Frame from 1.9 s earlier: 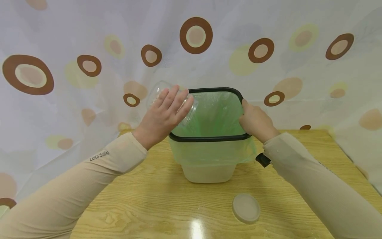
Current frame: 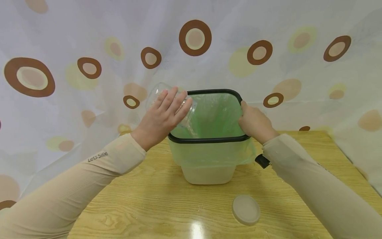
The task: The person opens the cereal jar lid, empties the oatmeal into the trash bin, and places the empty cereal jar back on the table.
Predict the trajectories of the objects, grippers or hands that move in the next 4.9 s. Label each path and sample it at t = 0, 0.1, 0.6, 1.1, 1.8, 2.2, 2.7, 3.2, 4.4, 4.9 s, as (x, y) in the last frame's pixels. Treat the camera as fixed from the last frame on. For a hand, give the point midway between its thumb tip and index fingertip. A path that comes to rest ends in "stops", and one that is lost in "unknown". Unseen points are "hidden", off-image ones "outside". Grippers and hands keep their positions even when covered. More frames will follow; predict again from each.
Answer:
left hand: (187, 104) (187, 105) (187, 106) (188, 105) (191, 105) stops

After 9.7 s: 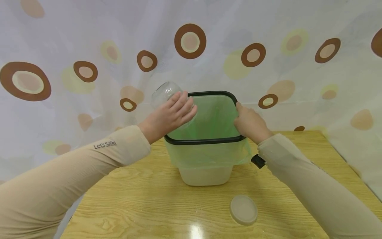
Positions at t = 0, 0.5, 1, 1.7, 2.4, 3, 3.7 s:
left hand: (190, 111) (191, 113) (192, 114) (190, 108) (192, 108) (198, 111) (190, 102)

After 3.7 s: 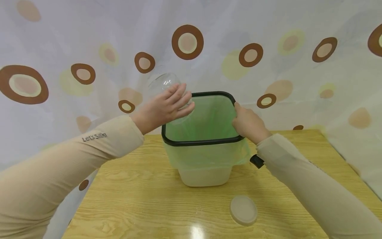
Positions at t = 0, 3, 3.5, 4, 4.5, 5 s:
clear plastic cereal jar: (171, 98) (175, 98) (174, 97) (173, 95) (168, 94) (161, 102)

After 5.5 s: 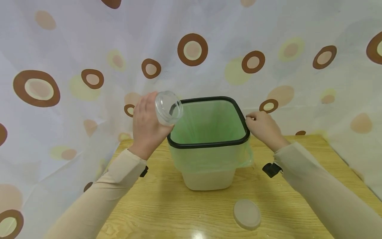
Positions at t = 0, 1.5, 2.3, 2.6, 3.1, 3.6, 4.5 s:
clear plastic cereal jar: (162, 109) (148, 142) (148, 150) (148, 153) (149, 158) (151, 163) (157, 173)
left hand: (172, 107) (155, 138) (155, 147) (155, 150) unknown
right hand: (249, 120) (255, 125) (258, 130) (258, 131) (259, 135) (260, 138) (264, 143)

